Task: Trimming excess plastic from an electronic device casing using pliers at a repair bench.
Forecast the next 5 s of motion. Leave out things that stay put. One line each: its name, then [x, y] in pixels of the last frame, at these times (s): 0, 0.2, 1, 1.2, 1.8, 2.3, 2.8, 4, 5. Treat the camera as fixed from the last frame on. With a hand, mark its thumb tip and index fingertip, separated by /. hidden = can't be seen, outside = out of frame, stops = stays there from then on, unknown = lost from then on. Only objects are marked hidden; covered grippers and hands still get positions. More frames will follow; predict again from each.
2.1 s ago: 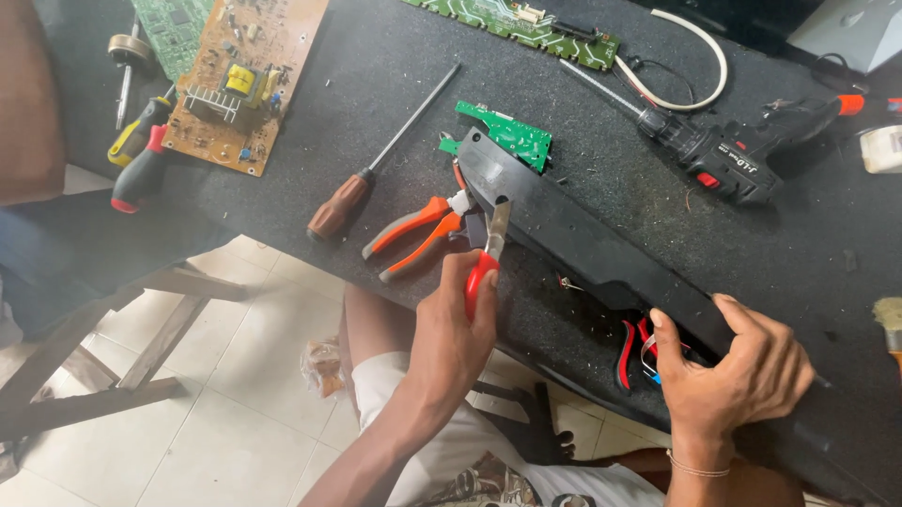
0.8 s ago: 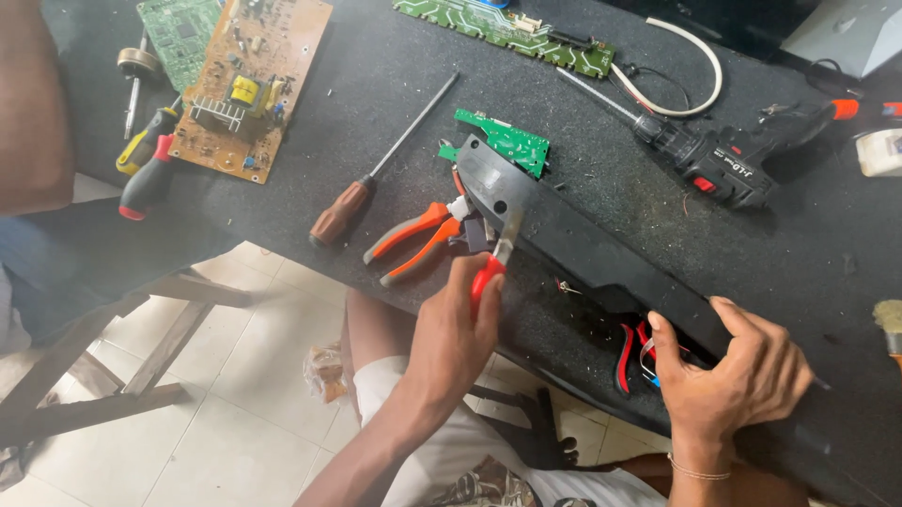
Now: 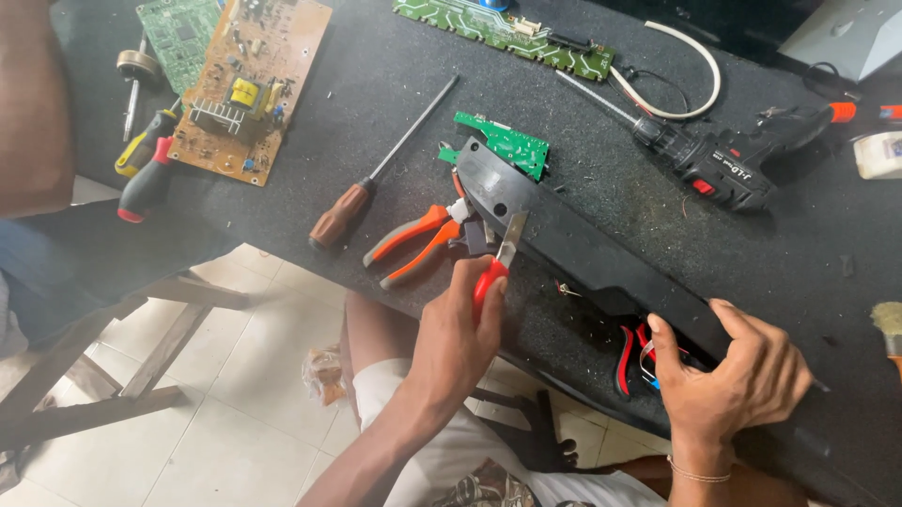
red-handled utility knife: [493, 276] [513, 286] [498, 257] [491, 252] [493, 277] [506, 301] [503, 305] [495, 287] [536, 306]
left hand: [499, 285]/[492, 273] [515, 291]/[505, 276] [506, 266]/[497, 254] [498, 260]/[491, 249] [500, 287]/[491, 274] [510, 314]/[499, 300] [509, 319]/[499, 302] [500, 298]/[491, 282] [544, 323]/[534, 302]

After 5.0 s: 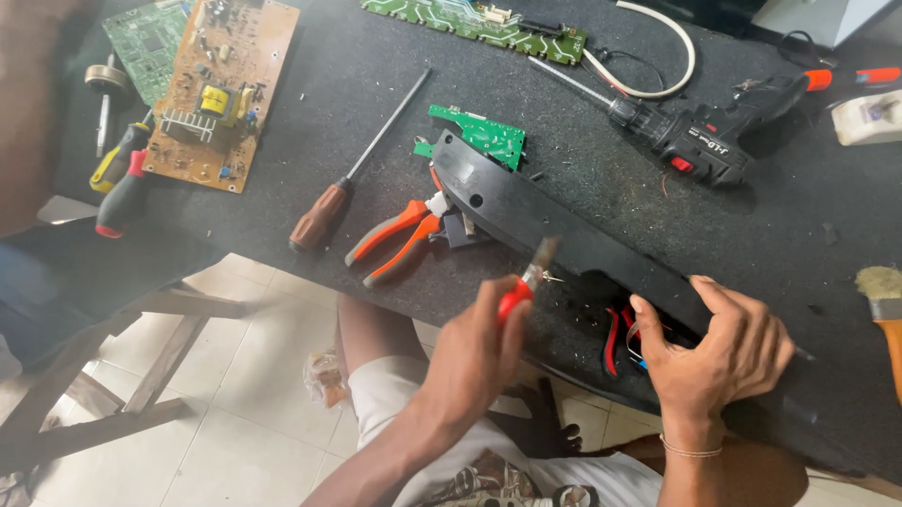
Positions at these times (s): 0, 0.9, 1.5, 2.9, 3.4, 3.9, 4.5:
red-handled utility knife: [517, 294] [498, 266] [577, 343] [441, 320] [426, 344] [409, 351] [473, 360]
long black plastic casing: [629, 270] [629, 270] [633, 268] [653, 279] [653, 279] [716, 254] [778, 262]
left hand: [525, 311]/[516, 291] [503, 278]/[498, 264] [578, 359]/[576, 338] [441, 319]/[434, 304] [424, 350]/[428, 322] [406, 353]/[411, 326] [475, 364]/[476, 339]
right hand: [638, 296]/[701, 284] [639, 293]/[699, 283] [637, 293]/[699, 284] [677, 386]/[723, 342] [609, 300]/[672, 233] [644, 265]/[669, 189] [717, 280]/[711, 234]

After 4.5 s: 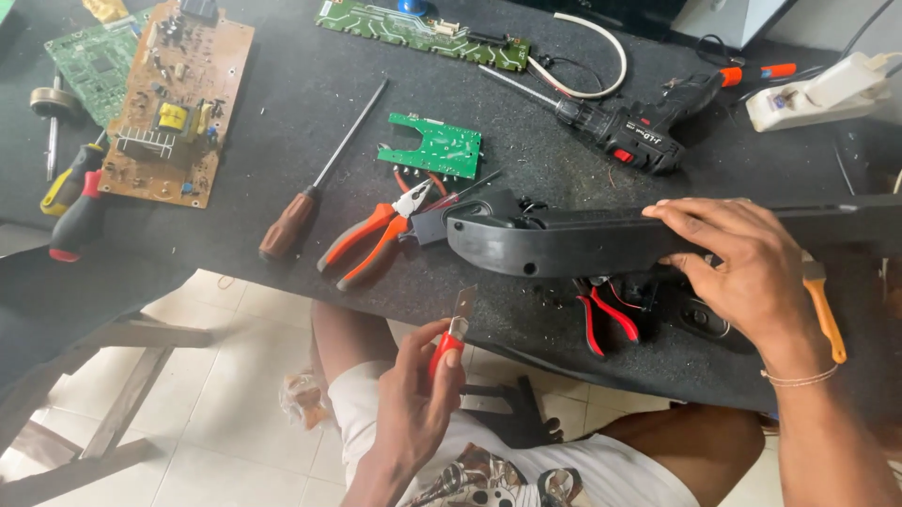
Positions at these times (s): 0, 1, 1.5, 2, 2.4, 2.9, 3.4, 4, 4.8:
red-handled utility knife: [450, 349] [451, 322] [440, 343] [450, 371] [456, 373] [452, 372] [454, 376] [461, 376] [463, 376]
long black plastic casing: [712, 234] [664, 245] [652, 257] [647, 271] stops
left hand: [452, 351]/[451, 330] [452, 317]/[460, 307] [436, 343]/[446, 330] [445, 367]/[459, 357] [453, 374]/[465, 354] [450, 373]/[463, 351] [452, 376]/[468, 354] [459, 379]/[471, 354] [460, 378]/[473, 354]
right hand: [662, 254]/[652, 212] [544, 317]/[544, 228] [521, 316]/[523, 251] [519, 331]/[517, 262] [511, 337]/[515, 263] stops

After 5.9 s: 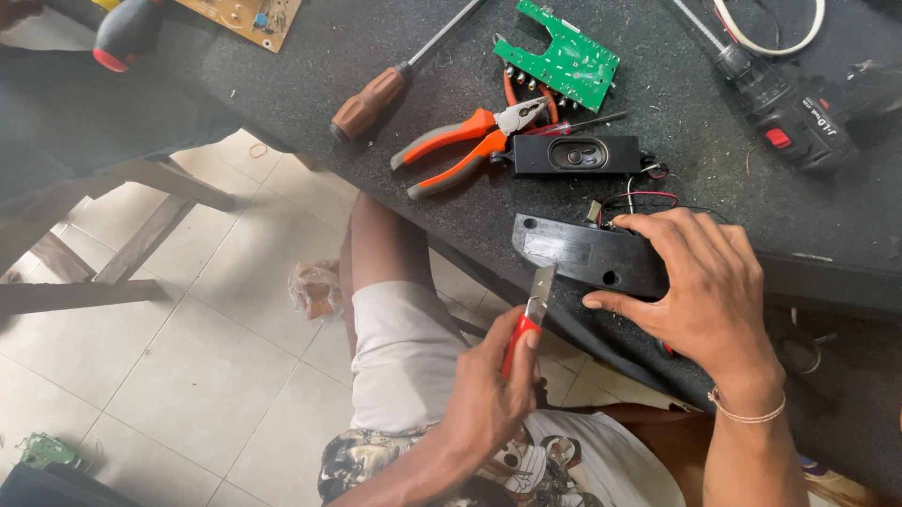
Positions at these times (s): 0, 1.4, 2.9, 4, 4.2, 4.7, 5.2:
red-handled utility knife: [526, 332] [528, 325] [541, 332] [529, 324] [533, 326] [532, 323] [544, 327]
left hand: [531, 335]/[543, 315] [533, 331]/[546, 308] [548, 340]/[558, 319] [534, 330]/[543, 310] [537, 333]/[548, 309] [540, 327]/[549, 305] [552, 335]/[562, 314]

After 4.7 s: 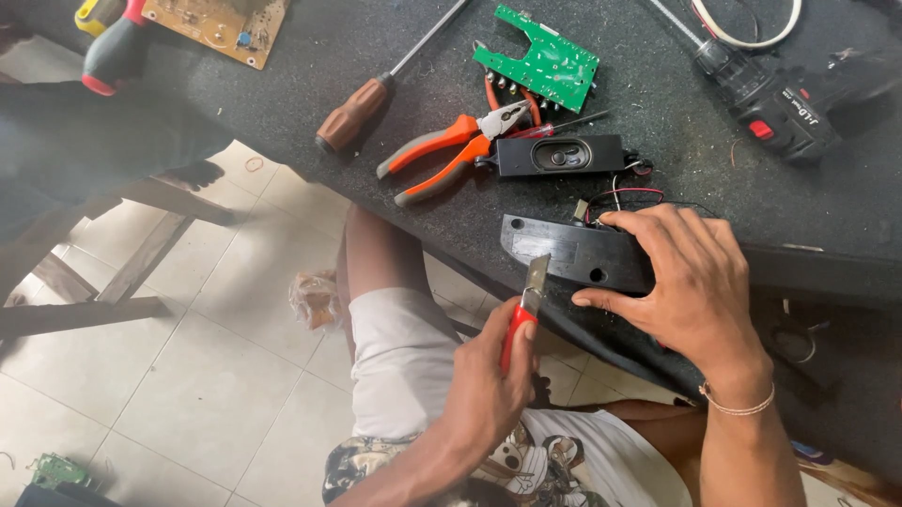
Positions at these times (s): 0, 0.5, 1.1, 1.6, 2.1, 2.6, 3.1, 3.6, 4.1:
red-handled utility knife: [523, 323] [534, 326] [531, 322] [531, 323] [535, 324] [533, 305] [536, 303] [550, 310] [534, 303]
long black plastic casing: [758, 277] [759, 276] [761, 276] [762, 276] [762, 274] [776, 269] stops
left hand: [530, 327]/[539, 304] [542, 333]/[553, 313] [539, 329]/[546, 303] [539, 330]/[547, 307] [542, 332]/[550, 310] [540, 307]/[548, 285] [546, 308]/[551, 283] [560, 315]/[563, 297] [542, 304]/[551, 285]
right hand: [571, 298]/[609, 218] [573, 298]/[610, 218] [571, 297]/[611, 220] [571, 297]/[610, 219] [573, 297]/[611, 218] [583, 283]/[628, 205] stops

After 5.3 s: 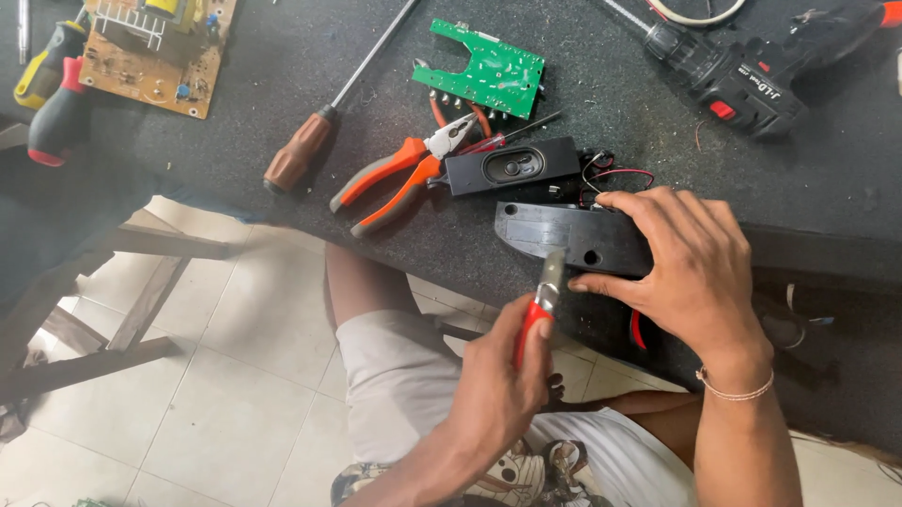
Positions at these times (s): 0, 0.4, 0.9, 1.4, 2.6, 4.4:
red-handled utility knife: [537, 318] [535, 312] [544, 310] [543, 305] [535, 295] [389, 372]
long black plastic casing: [753, 253] [756, 253] [762, 253] [763, 252] [765, 255] [613, 222]
left hand: [546, 326]/[555, 305] [542, 317]/[549, 296] [553, 318]/[557, 296] [553, 310]/[555, 300] [546, 301]/[549, 284] [388, 366]/[397, 351]
right hand: [566, 283]/[605, 201] [564, 283]/[606, 201] [566, 285]/[607, 201] [567, 283]/[607, 202] [566, 284]/[609, 202] [424, 336]/[422, 239]

